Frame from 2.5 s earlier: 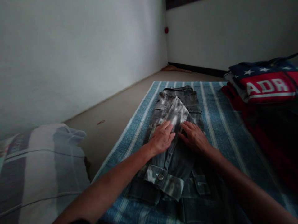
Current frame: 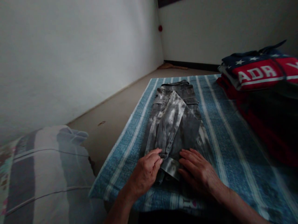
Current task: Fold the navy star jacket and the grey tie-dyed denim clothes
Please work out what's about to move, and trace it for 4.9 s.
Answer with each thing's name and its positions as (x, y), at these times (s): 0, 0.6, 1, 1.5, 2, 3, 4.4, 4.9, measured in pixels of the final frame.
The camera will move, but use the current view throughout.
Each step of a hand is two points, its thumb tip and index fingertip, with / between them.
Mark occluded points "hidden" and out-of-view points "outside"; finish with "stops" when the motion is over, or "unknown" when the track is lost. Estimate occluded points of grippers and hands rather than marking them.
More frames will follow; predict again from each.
left hand: (160, 159)/(164, 164) (159, 158)/(163, 164) (161, 164)/(161, 169) (161, 170)/(163, 169) (157, 171)/(157, 170) (159, 166)/(164, 168) (160, 161)/(163, 167) (161, 160)/(165, 164)
right hand: (181, 169)/(178, 164) (181, 169)/(178, 164) (181, 169)/(178, 165) (179, 169)/(177, 167) (169, 169)/(167, 171) (169, 164)/(169, 172) (169, 160)/(171, 168) (170, 160)/(170, 167)

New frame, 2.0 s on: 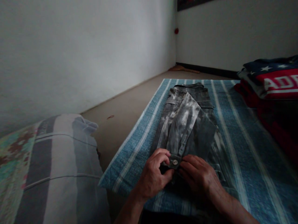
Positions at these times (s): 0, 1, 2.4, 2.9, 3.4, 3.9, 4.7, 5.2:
left hand: (170, 169)/(170, 168) (171, 164)/(177, 167) (174, 159)/(176, 166) (175, 159)/(178, 163) (173, 159)/(176, 166) (172, 158)/(177, 161) (171, 157)/(169, 162) (183, 156)/(183, 168)
right hand: (182, 169)/(179, 171) (182, 164)/(182, 172) (183, 160)/(183, 168) (183, 160)/(183, 167) (183, 160)/(183, 166) (181, 159)/(179, 162) (181, 153)/(178, 156) (184, 154)/(180, 157)

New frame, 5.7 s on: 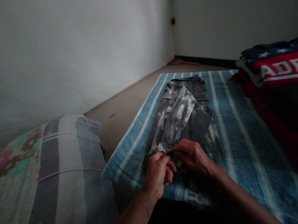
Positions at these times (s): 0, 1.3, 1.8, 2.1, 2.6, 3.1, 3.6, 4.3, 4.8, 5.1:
left hand: (171, 155)/(170, 159) (171, 154)/(170, 159) (170, 157)/(170, 164) (170, 158)/(169, 165) (171, 158)/(169, 166) (171, 159)/(169, 166) (171, 159)/(171, 166) (173, 159)/(172, 166) (173, 158)/(172, 164) (173, 156)/(172, 163)

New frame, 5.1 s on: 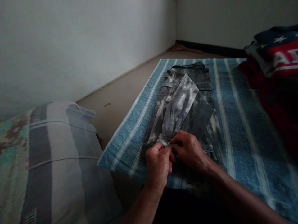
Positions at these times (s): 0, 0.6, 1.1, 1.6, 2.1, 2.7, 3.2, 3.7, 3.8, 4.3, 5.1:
left hand: (172, 147)/(171, 154) (172, 146)/(169, 154) (171, 148)/(170, 157) (167, 148)/(166, 155) (170, 147)/(170, 146) (169, 147)/(171, 145) (170, 146)/(172, 146) (166, 142)/(169, 142) (165, 143)/(171, 144) (165, 144)/(172, 145) (165, 146)/(169, 146)
right hand: (175, 145)/(171, 149) (175, 145)/(171, 146) (174, 145)/(171, 146) (174, 152)/(170, 147) (174, 148)/(170, 147) stops

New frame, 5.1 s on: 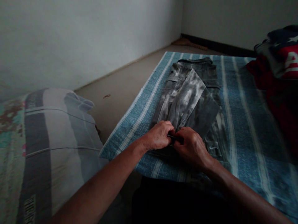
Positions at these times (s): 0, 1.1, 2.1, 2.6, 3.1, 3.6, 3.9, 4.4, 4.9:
left hand: (169, 139)/(174, 140) (168, 127)/(169, 129) (163, 124)/(162, 125) (170, 128)/(169, 124) (170, 131)/(172, 128) (172, 136)/(176, 137) (170, 131)/(174, 131) (171, 129)/(173, 129) (170, 129)/(171, 131)
right hand: (178, 141)/(173, 140) (178, 144)/(174, 138) (176, 147)/(173, 141) (176, 147)/(173, 141) (178, 147)/(176, 146) (178, 146)/(173, 143) (173, 148)/(175, 143) (173, 144)/(173, 141) (171, 143)/(174, 142)

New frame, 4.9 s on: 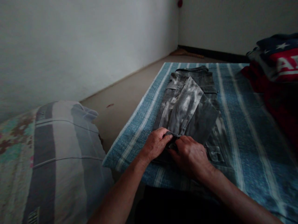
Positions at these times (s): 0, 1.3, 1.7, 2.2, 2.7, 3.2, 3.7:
left hand: (171, 135)/(173, 137) (170, 134)/(171, 138) (170, 135)/(172, 136) (171, 134)/(173, 136) (171, 134)/(173, 136) (174, 141)/(178, 140) (175, 144)/(180, 143)
right hand: (173, 149)/(176, 148) (188, 139)/(188, 147) (178, 146)/(178, 148) (182, 145)/(179, 149) (179, 150)/(176, 149) stops

